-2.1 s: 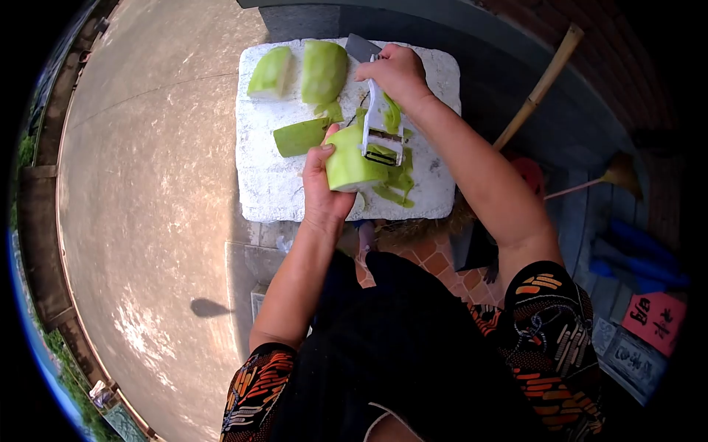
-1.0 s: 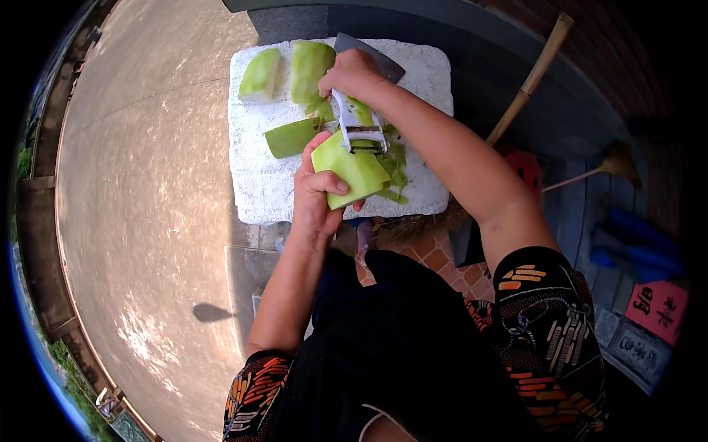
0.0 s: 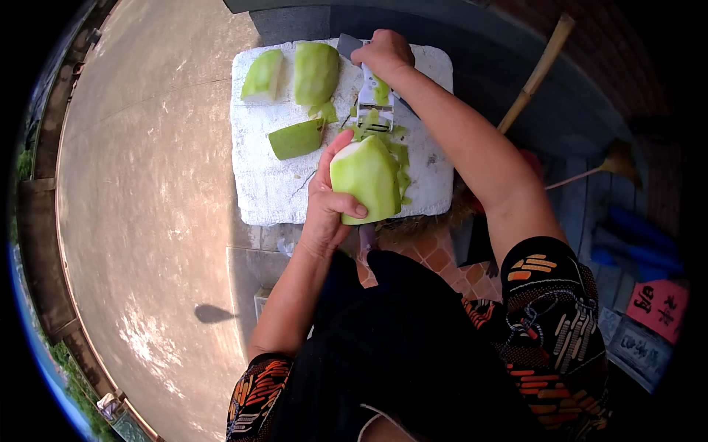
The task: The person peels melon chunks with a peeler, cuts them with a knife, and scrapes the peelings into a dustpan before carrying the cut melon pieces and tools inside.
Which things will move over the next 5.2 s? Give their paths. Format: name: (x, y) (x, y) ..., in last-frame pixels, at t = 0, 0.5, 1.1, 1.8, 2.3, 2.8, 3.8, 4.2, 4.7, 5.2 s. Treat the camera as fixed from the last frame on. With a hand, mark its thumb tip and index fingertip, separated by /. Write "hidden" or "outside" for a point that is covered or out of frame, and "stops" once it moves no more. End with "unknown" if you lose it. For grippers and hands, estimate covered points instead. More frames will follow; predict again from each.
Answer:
white peeler with grater: (376, 96) (371, 134) (374, 107) (385, 103) (408, 96) (399, 126) (371, 166) (379, 161) (348, 143) (343, 145)
green melon chunk: (366, 180) (342, 164) (369, 191) (355, 181) (366, 147) (368, 86) stops
green melon chunk: (297, 139) (297, 139) (297, 139) (297, 139) (297, 139) (302, 137) (316, 143) (334, 158) (347, 174) (353, 192)
left hand: (361, 212)/(352, 133) (343, 168)/(338, 132) (361, 209)/(365, 152) (357, 206)/(357, 147) (381, 159)/(365, 120) (298, 147)/(284, 119) (272, 132)/(311, 111) (297, 154)/(332, 133) (309, 145)/(354, 140) (338, 157)/(363, 159)
right hand: (354, 59)/(371, 53) (340, 92)/(358, 87) (349, 72)/(365, 64) (362, 65)/(376, 58) (394, 57)/(411, 54) (386, 90)/(402, 89) (333, 125)/(341, 124) (340, 115)/(347, 113) (309, 95)/(325, 85) (303, 104)/(324, 95)

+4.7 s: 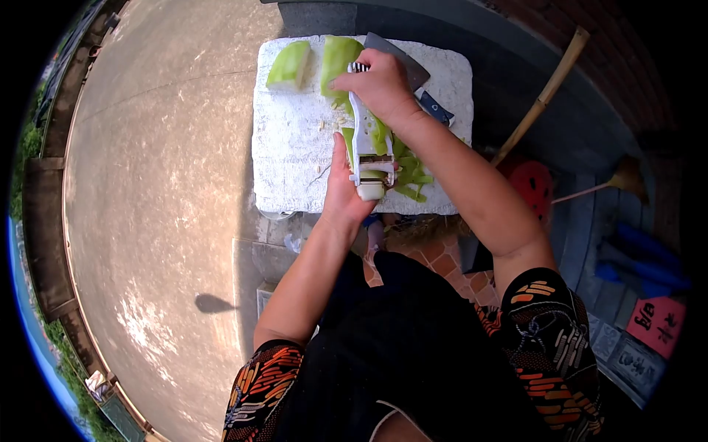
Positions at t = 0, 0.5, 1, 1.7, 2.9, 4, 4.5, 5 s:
white peeler with grater: (371, 135) (365, 138) (401, 75) (381, 130) (382, 122) (392, 114) (395, 116) (386, 127)
green melon chunk: (367, 166) (372, 183) (371, 166) (371, 162) (387, 177) (393, 177) (375, 157) (373, 160)
left hand: (332, 135)/(376, 134) (360, 148)/(384, 152) (342, 134)/(381, 141) (342, 127)/(386, 126) (390, 188)/(395, 140) (388, 194)/(410, 144) (347, 126)/(382, 123) (351, 128)/(383, 122)
right hand: (336, 85)/(352, 77) (329, 94)/(349, 87) (385, 26)/(408, 27) (350, 84)/(372, 77) (353, 78)/(375, 78) (363, 66)/(386, 67) (367, 70)/(388, 74) (355, 83)/(378, 83)

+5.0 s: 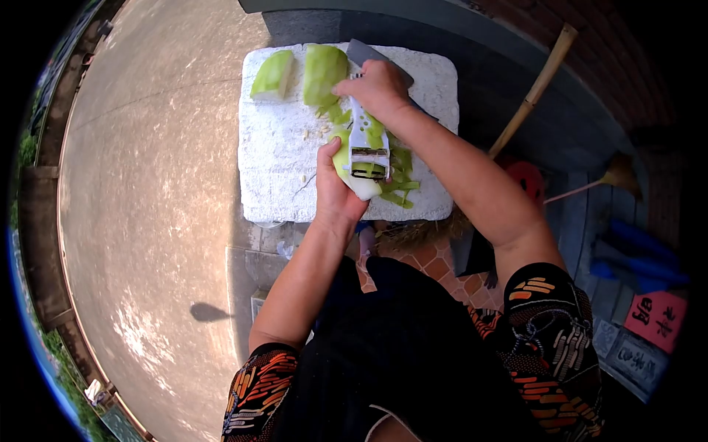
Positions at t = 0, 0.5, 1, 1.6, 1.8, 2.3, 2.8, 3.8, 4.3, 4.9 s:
white peeler with grater: (368, 134) (367, 113) (367, 113) (361, 108) (386, 86) (392, 91) (372, 131) (371, 120) (378, 99) (388, 87)
green melon chunk: (355, 168) (355, 168) (361, 159) (371, 162) (363, 160) (354, 161) (348, 155) (337, 140) (357, 149) (363, 172)
left hand: (332, 137)/(365, 129) (332, 134)/(372, 131) (371, 165)/(380, 126) (382, 166)/(377, 131) (374, 177)/(365, 128) (363, 168)/(355, 131) (341, 141)/(342, 122) (347, 165)/(331, 114) (364, 168)/(357, 120) (364, 194)/(362, 135)
right hand: (337, 92)/(360, 90) (337, 76)/(359, 75) (327, 73)/(350, 68) (330, 65)/(354, 60) (364, 47)/(385, 48) (375, 45)/(397, 49) (335, 85)/(361, 78) (335, 80)/(359, 77) (345, 56)/(367, 53) (359, 47)/(380, 45)

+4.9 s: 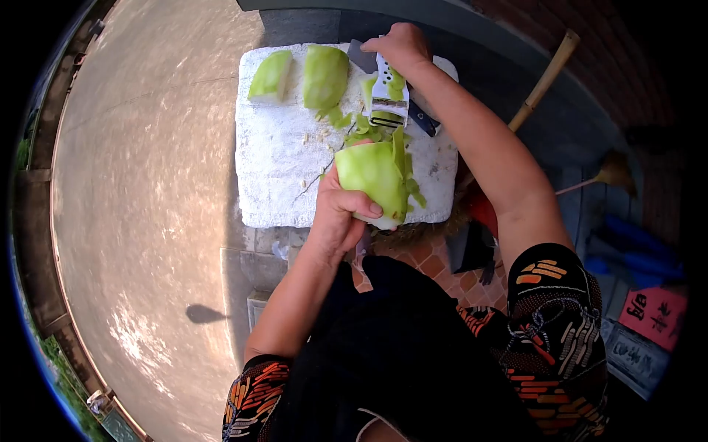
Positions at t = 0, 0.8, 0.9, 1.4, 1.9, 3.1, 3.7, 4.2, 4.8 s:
white peeler with grater: (391, 90) (372, 128) (368, 145) (369, 131) (368, 114) (390, 84) (346, 79) (425, 61) (421, 70)
broad kitchen knife: (364, 57) (364, 57) (364, 57) (364, 57) (364, 57) (364, 57) (364, 57) (364, 57) (389, 70)
green melon chunk: (371, 181) (346, 168) (346, 168) (351, 173) (351, 164) (354, 129) (333, 161) (335, 164) (317, 182)
left hand: (372, 204)/(368, 142) (324, 143)/(339, 134) (327, 142)/(343, 135) (337, 144)/(348, 134) (318, 130)/(349, 126) (364, 141)/(353, 108) (329, 141)/(320, 126) (302, 153)/(323, 141) (279, 171)/(325, 159)
right hand: (362, 49)/(383, 47) (336, 84)/(363, 85) (330, 96)/(354, 94) (329, 88)/(353, 82) (329, 65)/(357, 60) (424, 41)/(421, 57) (381, 102)/(374, 94) (444, 66)/(446, 69) (415, 111)/(413, 83)

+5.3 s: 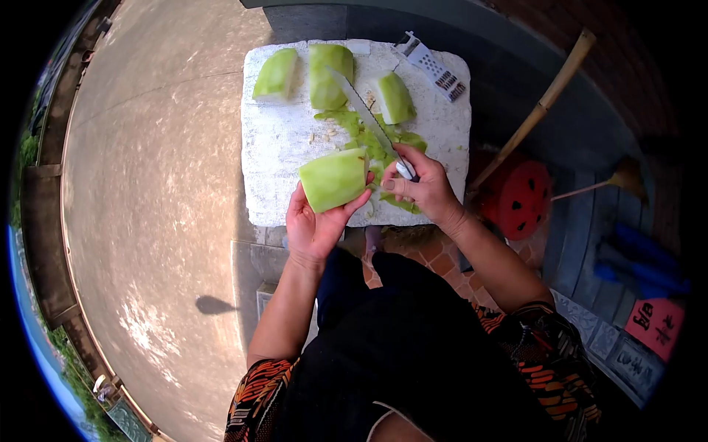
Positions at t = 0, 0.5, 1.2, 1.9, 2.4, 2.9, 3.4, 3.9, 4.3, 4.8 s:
broad kitchen knife: (371, 122) (338, 161) (335, 239) (343, 232) (388, 159) (400, 130) (376, 156) (400, 149) (397, 164) (468, 159)
green melon chunk: (334, 180) (362, 212) (350, 202) (356, 202) (324, 188) (282, 127) stops
large green melon chunk: (331, 76) (331, 76) (331, 76) (331, 76) (331, 76) (331, 76) (331, 76) (331, 76) (331, 72) (339, 58)
left hand: (305, 176)/(338, 158) (366, 226)/(369, 195) (359, 222)/(362, 205) (366, 229)/(369, 211) (338, 195)/(332, 172) (292, 130)/(279, 110) (303, 149)/(297, 132) (342, 155)/(342, 128) (332, 100)/(310, 75) (361, 114)/(360, 97)
right hand: (384, 184)/(387, 147) (375, 201)/(376, 160) (385, 216)/(373, 201) (397, 211)/(383, 202) (418, 193)/(423, 175) (402, 161)/(413, 154) (400, 169)/(411, 163) (410, 165)/(421, 162) (411, 176)/(418, 167) (447, 189)/(452, 179)

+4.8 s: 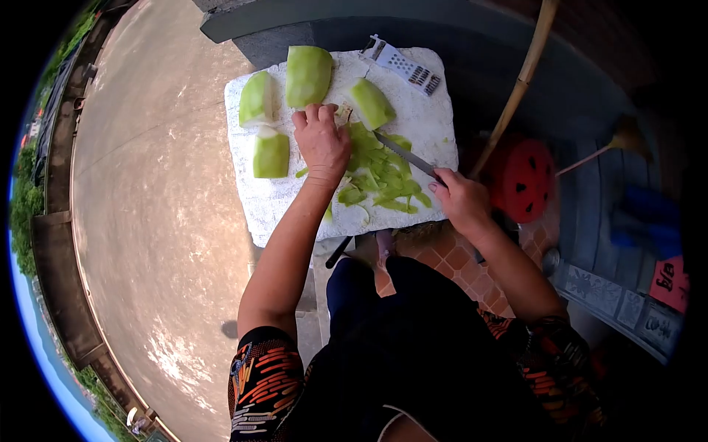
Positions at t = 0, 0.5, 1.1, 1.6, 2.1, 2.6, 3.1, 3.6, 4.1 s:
broad kitchen knife: (408, 156) (414, 169) (401, 156) (341, 129) (336, 149) (337, 179) (341, 218) (426, 164) (426, 176)
pile of green melon peelings: (379, 171) (379, 171) (379, 171) (379, 171) (379, 171) (355, 197) (368, 187) (376, 179) (376, 179)
long-handled metal dustpan: (338, 252) (338, 252) (338, 252) (343, 249) (317, 273) (317, 305) (333, 326) (359, 323) (350, 355)
left hand: (337, 126)/(333, 110) (359, 152)/(356, 137) (303, 232)/(303, 234) (349, 237)/(340, 234) (313, 289)/(311, 291) (334, 357)/(319, 355) (334, 394)/(318, 388) (357, 367)/(339, 361) (346, 364)/(331, 362)
right hand: (434, 184)/(438, 174) (433, 201)/(436, 189) (425, 181)/(429, 170) (370, 146)/(381, 139) (367, 165)/(373, 156) (371, 187)/(375, 178) (374, 233)/(377, 219) (437, 195)/(438, 190) (438, 200)/(443, 201)

